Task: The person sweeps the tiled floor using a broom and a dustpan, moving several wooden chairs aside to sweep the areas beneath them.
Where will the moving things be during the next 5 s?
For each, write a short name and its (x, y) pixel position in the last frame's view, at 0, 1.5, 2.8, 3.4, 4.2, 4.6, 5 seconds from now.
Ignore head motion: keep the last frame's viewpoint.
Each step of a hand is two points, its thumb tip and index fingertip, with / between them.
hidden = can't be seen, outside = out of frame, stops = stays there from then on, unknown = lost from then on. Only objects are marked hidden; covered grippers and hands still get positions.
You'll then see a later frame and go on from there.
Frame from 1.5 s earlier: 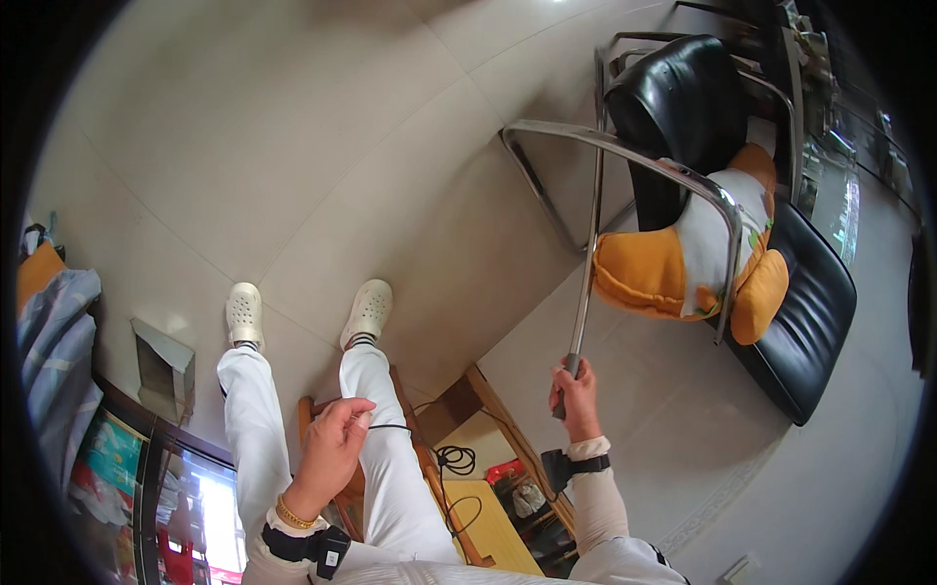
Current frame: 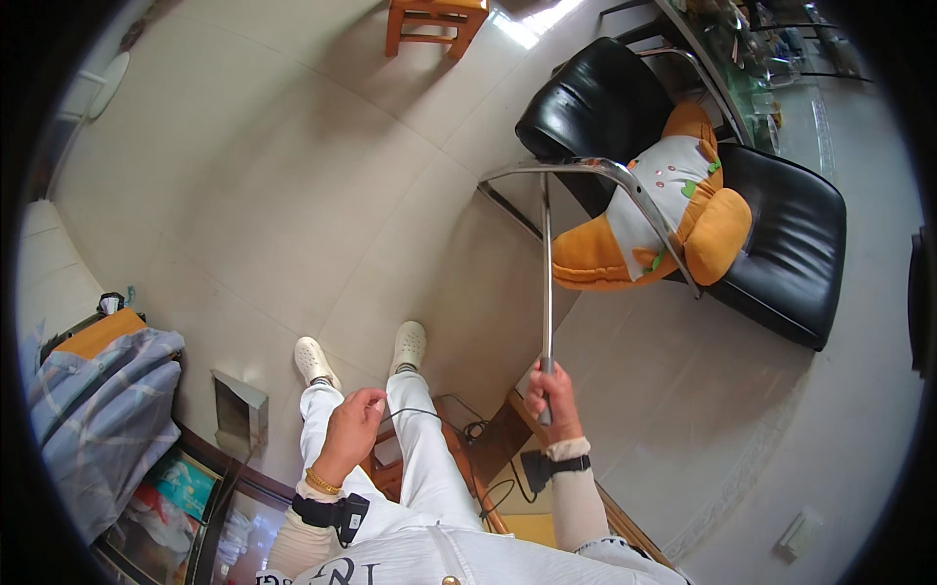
grey broom with metal handle: (548, 271) (484, 127) (369, 198) (318, 361) (372, 417) (404, 424) (406, 418)
small wooden chair: (403, 461) (403, 461) (403, 461) (403, 461) (403, 461) (422, 478) (429, 486)
left hand: (379, 406)/(381, 397) (214, 397)/(214, 388) (221, 404)/(221, 391) (195, 436)/(197, 425) (299, 453)/(308, 462) (332, 451)/(339, 466) (334, 447)/(334, 459)
right hand: (539, 377)/(541, 373) (480, 219)/(477, 227) (401, 329)/(414, 340) (274, 413)/(281, 420) (539, 544)/(544, 541) (455, 568)/(468, 569) (451, 570)/(466, 571)

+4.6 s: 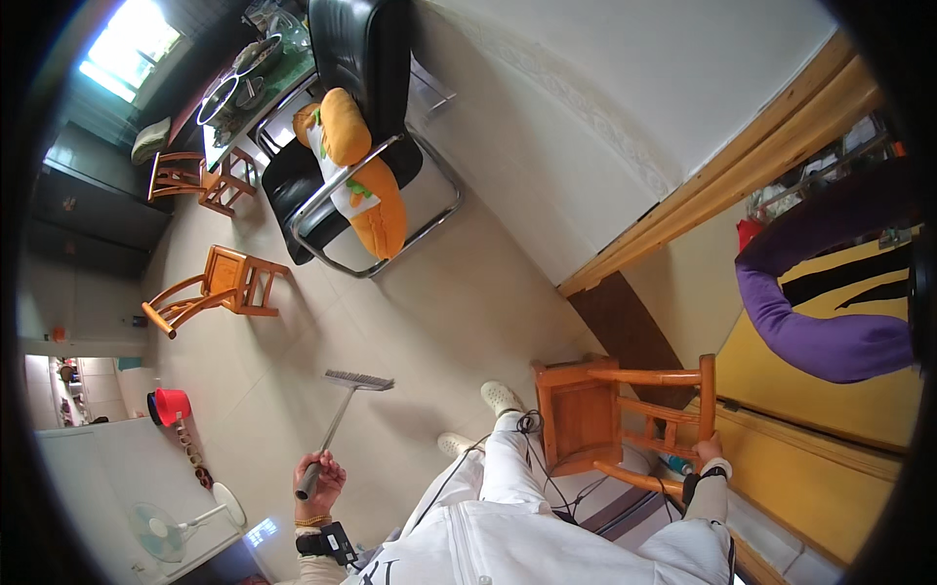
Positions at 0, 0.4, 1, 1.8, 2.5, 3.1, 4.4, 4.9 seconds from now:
grey broom with metal handle: (340, 415) (345, 413) (298, 453) (280, 407) (298, 372) (269, 411) (320, 492) (291, 483)
small wooden chair: (612, 415) (605, 417) (520, 408) (467, 264) (478, 260) (291, 346) (291, 346) hidden
left hand: (319, 453)/(324, 457) (329, 453)/(331, 459) (300, 486)/(313, 483) (287, 449)/(300, 447) (296, 422)/(306, 421) (307, 410)/(335, 412) (505, 576)/(506, 570) (460, 556)/(465, 549)
right hand: (698, 447)/(715, 431) (682, 456)/(703, 439) (592, 406)/(607, 381) (541, 221)/(552, 198) (558, 233)/(588, 193) (291, 425)/(313, 441) (290, 459)/(306, 463) (301, 454)/(298, 450)

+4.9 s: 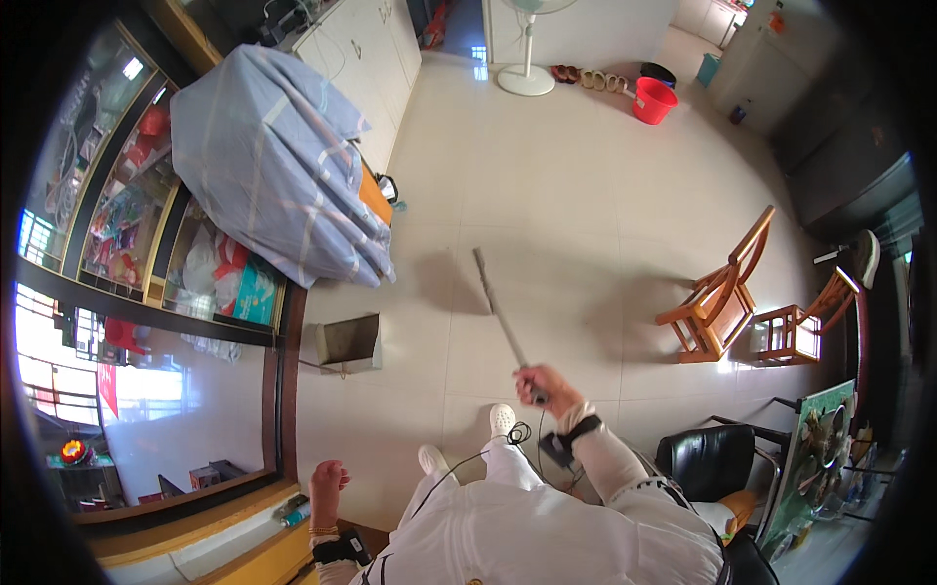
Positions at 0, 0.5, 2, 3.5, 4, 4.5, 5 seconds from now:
grey broom with metal handle: (502, 322) (476, 415) (455, 262) (443, 193) (478, 157) (412, 141) (425, 135)
left hand: (336, 463)/(340, 464) (328, 458)/(333, 457) (307, 310)/(311, 311) (325, 268)/(326, 272) (361, 226)/(362, 227) (360, 195)/(362, 198) (364, 191)/(366, 195)
right hand: (522, 372)/(528, 378) (520, 414)/(519, 421) (496, 269)/(492, 274) (473, 203)/(470, 206) (500, 196)/(498, 198) (425, 171)/(423, 173) (442, 163)/(444, 169)

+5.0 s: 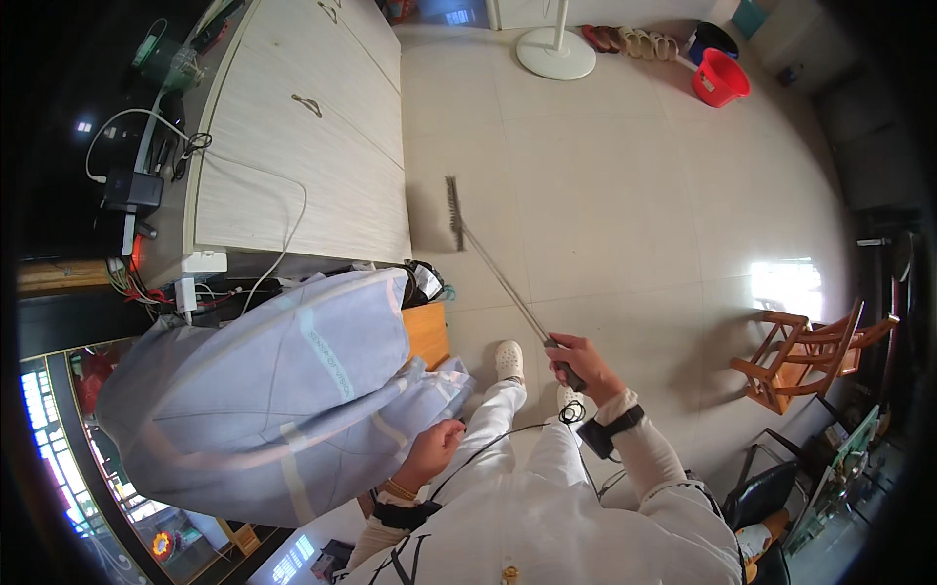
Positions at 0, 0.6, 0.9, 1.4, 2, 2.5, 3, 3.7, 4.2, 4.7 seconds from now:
grey broom with metal handle: (498, 273) (470, 241) (458, 182) (522, 231) (542, 255) (648, 288) (622, 359) (699, 463) (660, 474) (694, 395)
left hand: (459, 435)/(459, 428) (451, 423)/(451, 417) (436, 438)/(436, 432) (452, 431)/(453, 426) (446, 422)/(445, 418) (466, 415)/(464, 407) (494, 430)/(493, 421) (583, 420)/(584, 410) (559, 410)/(558, 400) (543, 392)/(542, 383)
right hand: (550, 349)/(545, 338) (513, 327)/(509, 316) (484, 234)/(484, 240) (562, 326)/(561, 313) (616, 308)/(610, 307) (661, 369)/(658, 361) (659, 412)/(658, 411) (646, 527)/(644, 526) (604, 476)/(619, 466) (653, 431)/(651, 430)

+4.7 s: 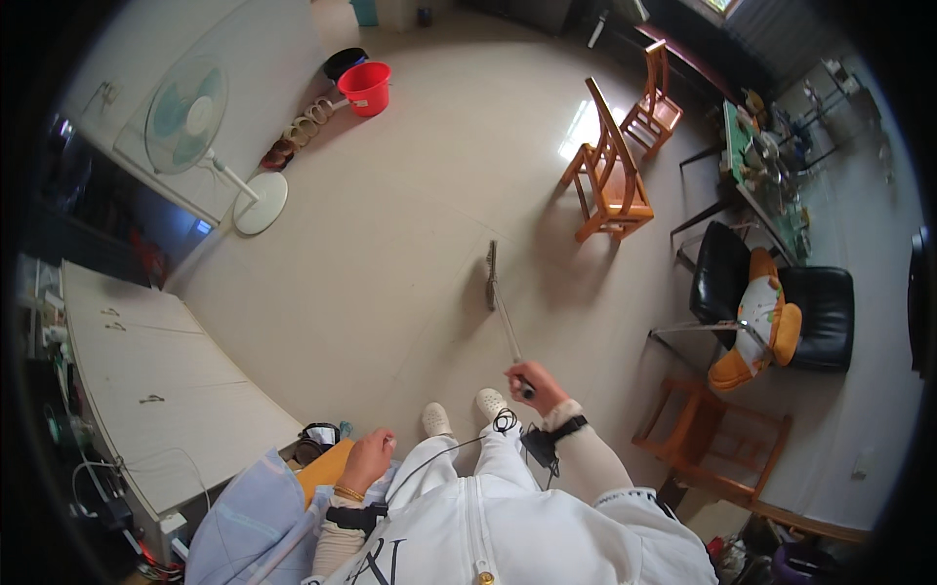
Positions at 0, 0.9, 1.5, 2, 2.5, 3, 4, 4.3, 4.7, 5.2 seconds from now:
grey broom with metal handle: (505, 319) (446, 386) (495, 368) (575, 349) (637, 320) (675, 282) (676, 287) (676, 289) (673, 275) (669, 253)
wooden chair with curved back: (611, 178) (611, 178) (611, 178) (611, 178) (611, 178) (611, 178) (596, 164) (609, 160) (614, 155) (606, 152)
left hand: (392, 443)/(390, 438) (374, 450)/(373, 444) (392, 430)/(391, 422) (453, 403)/(449, 398) (538, 314)/(534, 309) (600, 194)/(593, 187) (616, 165)/(583, 155) (613, 155)/(589, 160) (610, 159)/(591, 158) (603, 167)/(591, 163)
right hand: (509, 375)/(507, 376) (413, 421)/(417, 424) (552, 435)/(551, 444) (555, 378)/(559, 383) (655, 380)/(654, 384) (671, 333)/(670, 336) (672, 287)/(672, 286) (676, 281)/(677, 281) (649, 296)/(650, 297) (672, 304)/(674, 306)

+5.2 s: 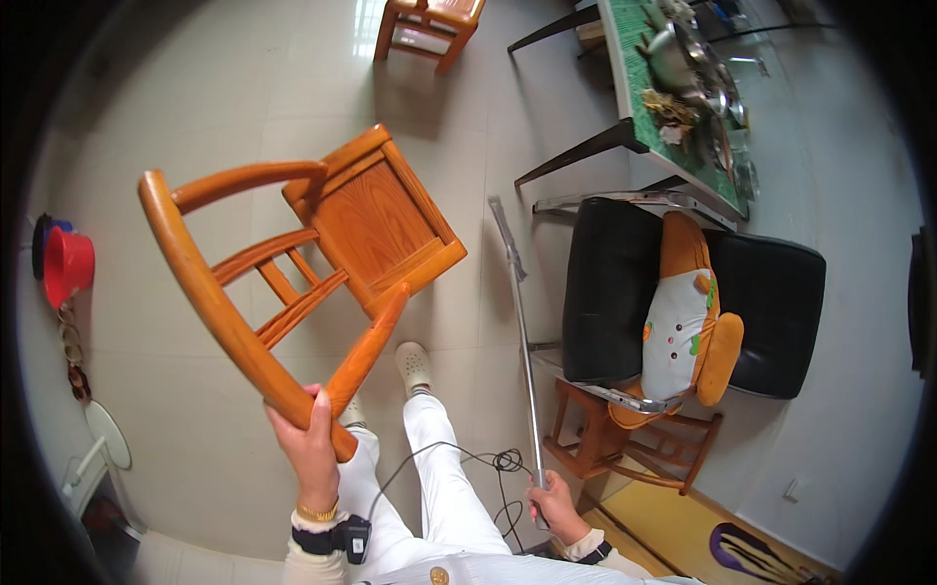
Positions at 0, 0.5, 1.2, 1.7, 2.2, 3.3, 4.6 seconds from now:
grey broom with metal handle: (523, 333) (473, 319) (514, 374) (468, 301) (520, 154) (539, 86) (510, 33)
wooden chair with curved back: (325, 256) (293, 292) (217, 347) (208, 348) (321, 114) stops
left hand: (321, 385)/(299, 367) (259, 426)/(244, 409) (152, 444)/(146, 445) (156, 440)/(125, 435) (328, 311)/(312, 280) (317, 69)/(321, 72) (308, 30)/(312, 34)
right hand: (532, 476)/(536, 471) (456, 438)/(466, 432) (495, 455)/(501, 461) (512, 444)/(517, 444) (523, 273)/(526, 280) (494, 108)/(495, 111) (489, 48)/(489, 51)

